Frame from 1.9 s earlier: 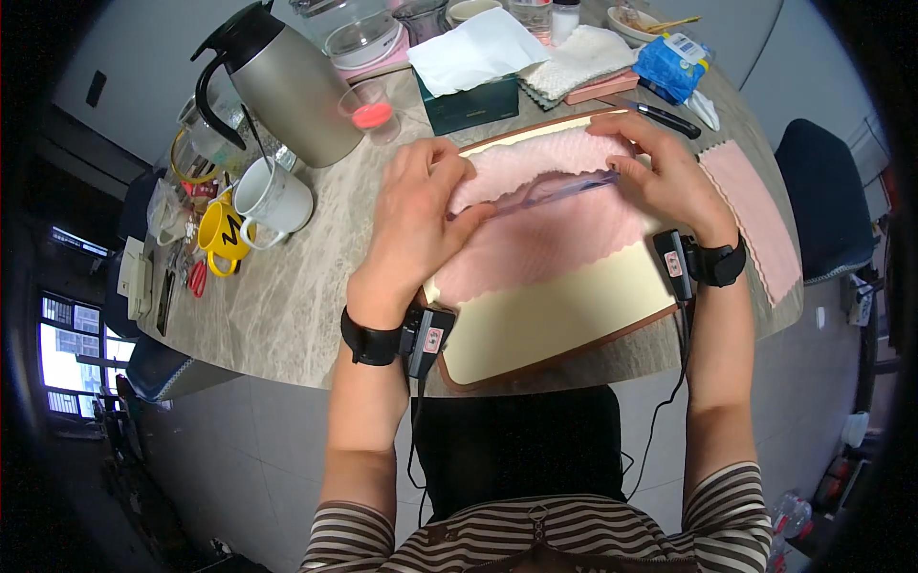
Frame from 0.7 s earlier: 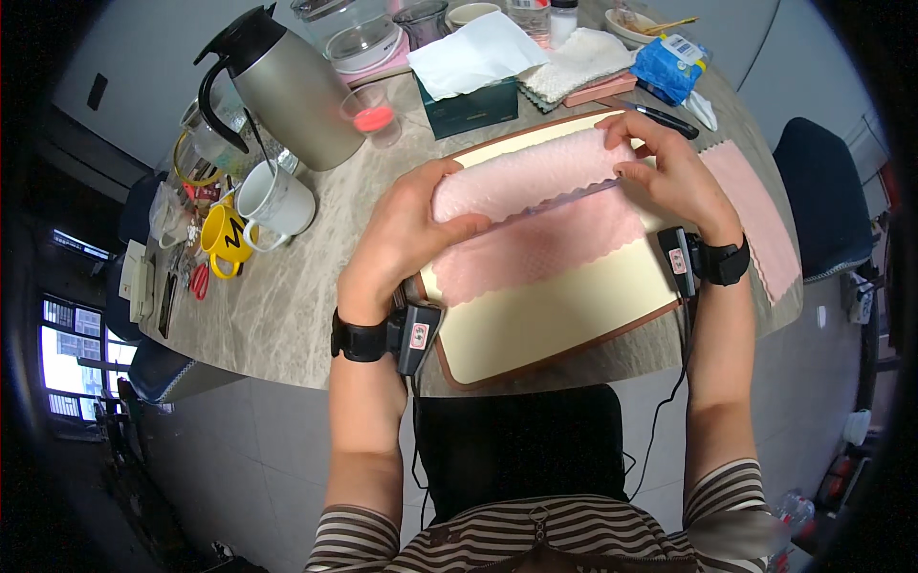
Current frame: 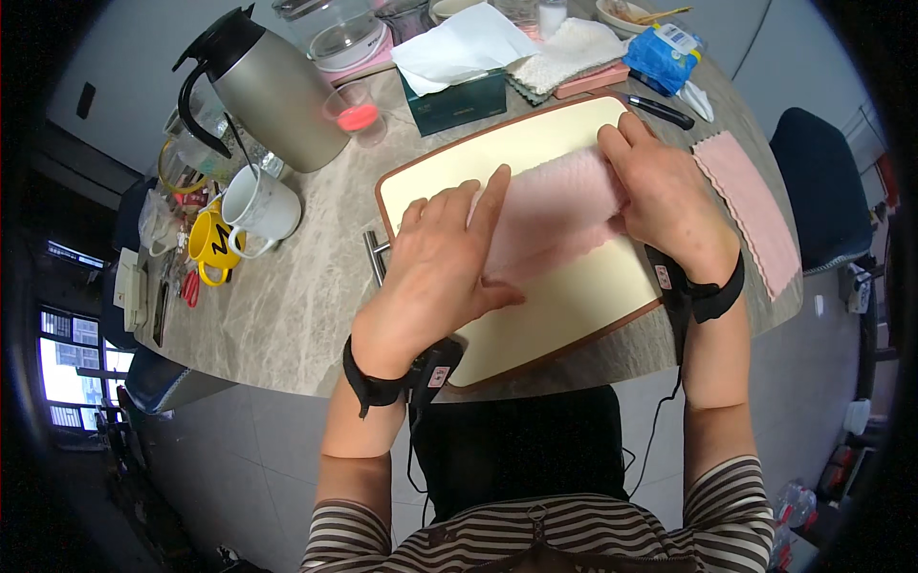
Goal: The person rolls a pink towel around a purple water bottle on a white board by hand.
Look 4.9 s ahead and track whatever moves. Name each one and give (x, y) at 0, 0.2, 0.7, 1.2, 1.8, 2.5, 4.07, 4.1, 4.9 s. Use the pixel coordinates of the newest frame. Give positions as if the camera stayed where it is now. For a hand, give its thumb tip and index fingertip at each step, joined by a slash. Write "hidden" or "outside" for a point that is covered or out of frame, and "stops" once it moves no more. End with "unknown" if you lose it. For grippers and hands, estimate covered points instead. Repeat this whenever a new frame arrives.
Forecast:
pink textured towel: (548, 215) (548, 216) (543, 238) (550, 231) (541, 246) (541, 195) (554, 213) (551, 212) (544, 205)
left hand: (503, 272)/(498, 172) (505, 264)/(481, 184) (519, 281)/(510, 208) (543, 281)/(521, 191) (543, 261)/(571, 229) (526, 221)/(561, 215) (537, 265)/(555, 216) (535, 263)/(553, 215) (528, 241)/(552, 208)
right hand: (635, 191)/(619, 155) (630, 200)/(623, 155) (573, 247)/(545, 183) (611, 221)/(584, 183) (613, 166)/(593, 128) (567, 154)/(535, 150) (653, 91)/(592, 84) (651, 89)/(587, 84) (645, 100)/(594, 97)

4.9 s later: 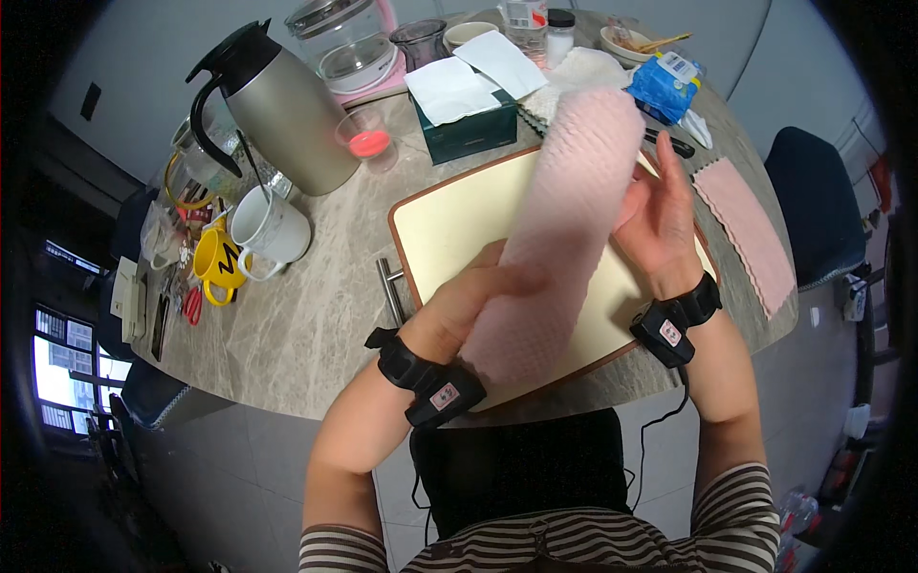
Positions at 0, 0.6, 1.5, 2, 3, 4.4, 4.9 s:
pink textured towel: (558, 236) (549, 228) (571, 216) (565, 227) (566, 226) (589, 210) (587, 227)
left hand: (546, 272)/(564, 239) (532, 254)/(562, 235) (554, 274)/(563, 241) (528, 220)/(560, 223) (552, 275)/(566, 236) (556, 253)/(561, 231) (569, 273)/(578, 192)
right hand: (652, 133)/(604, 131) (615, 156)/(555, 170) (600, 162)/(575, 162) (589, 181)/(558, 181) (588, 174)/(556, 181) (621, 156)/(590, 153) (612, 174)/(563, 173)

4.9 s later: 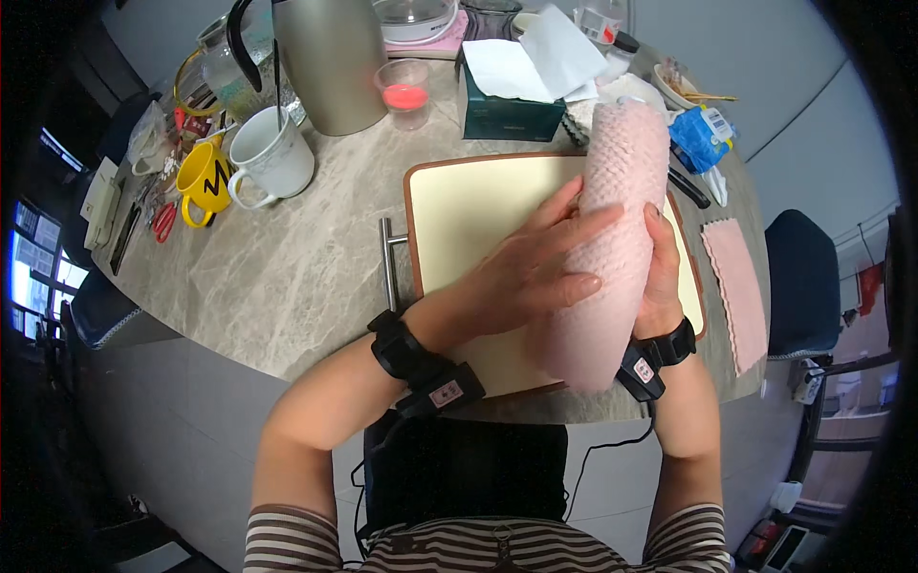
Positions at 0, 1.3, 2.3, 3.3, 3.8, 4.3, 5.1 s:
pink textured towel: (611, 244) (626, 224) (578, 208) (606, 237) (588, 248) stops
left hand: (587, 283)/(616, 208) (596, 289)/(577, 228) (526, 275)/(565, 242) (562, 216)/(560, 188) (579, 295)/(600, 247) (568, 305)/(589, 271) (568, 303)/(579, 299)
right hand: (646, 200)/(596, 184) (661, 197)/(622, 184) (659, 182)/(588, 167) (663, 193)/(615, 175) (616, 201)/(576, 187) stops

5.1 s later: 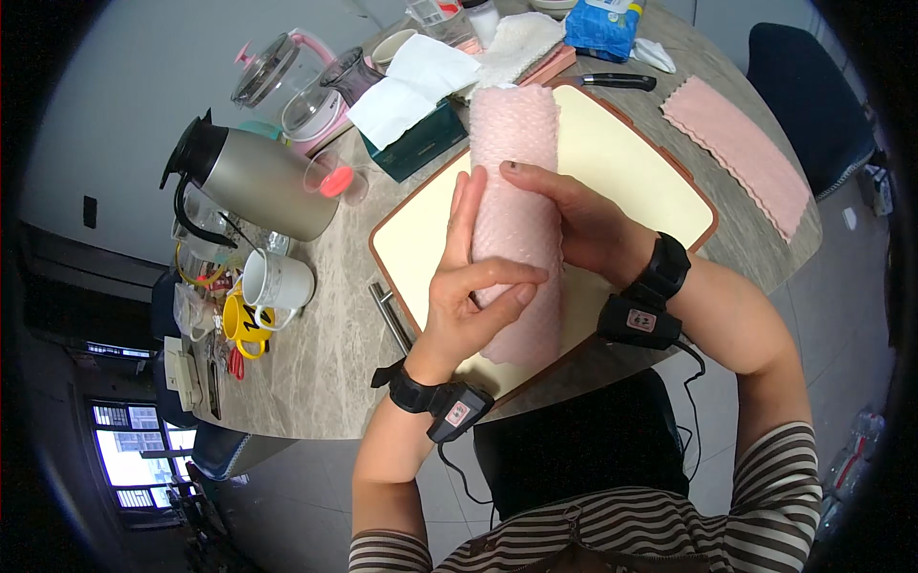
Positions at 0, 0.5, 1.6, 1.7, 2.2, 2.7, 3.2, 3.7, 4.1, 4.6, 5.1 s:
left hand: (527, 282)/(536, 272) (466, 282)/(468, 317) (537, 282)/(472, 173) (538, 289)/(473, 173) (536, 281)/(517, 194) (532, 277)/(497, 181) (533, 285)/(542, 255) (534, 292)/(549, 258) (522, 288)/(526, 261) outside outside

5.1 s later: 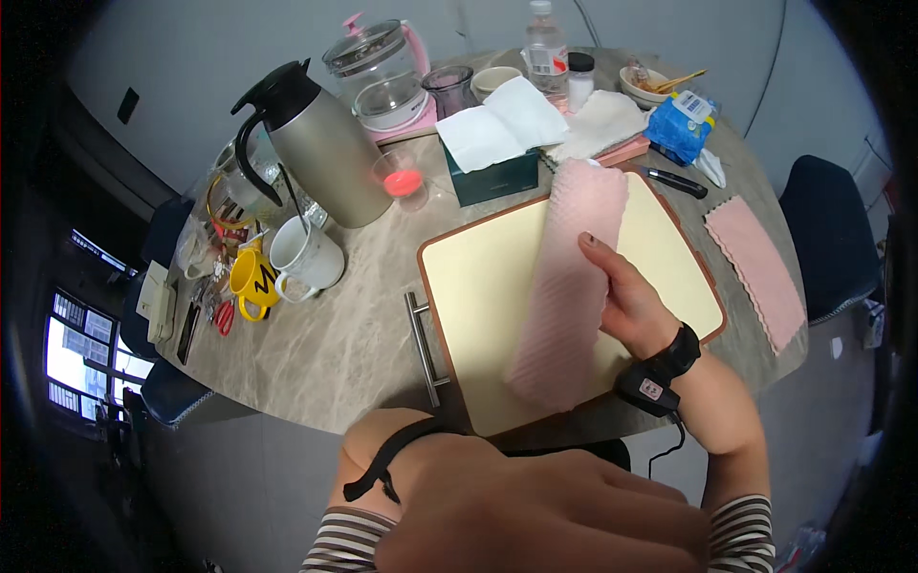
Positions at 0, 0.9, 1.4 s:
left hand: outside (625, 547)/(570, 555) (628, 499)/(530, 539)
right hand: (589, 232)/(564, 237) (589, 238)/(560, 246) (565, 235)/(533, 243)

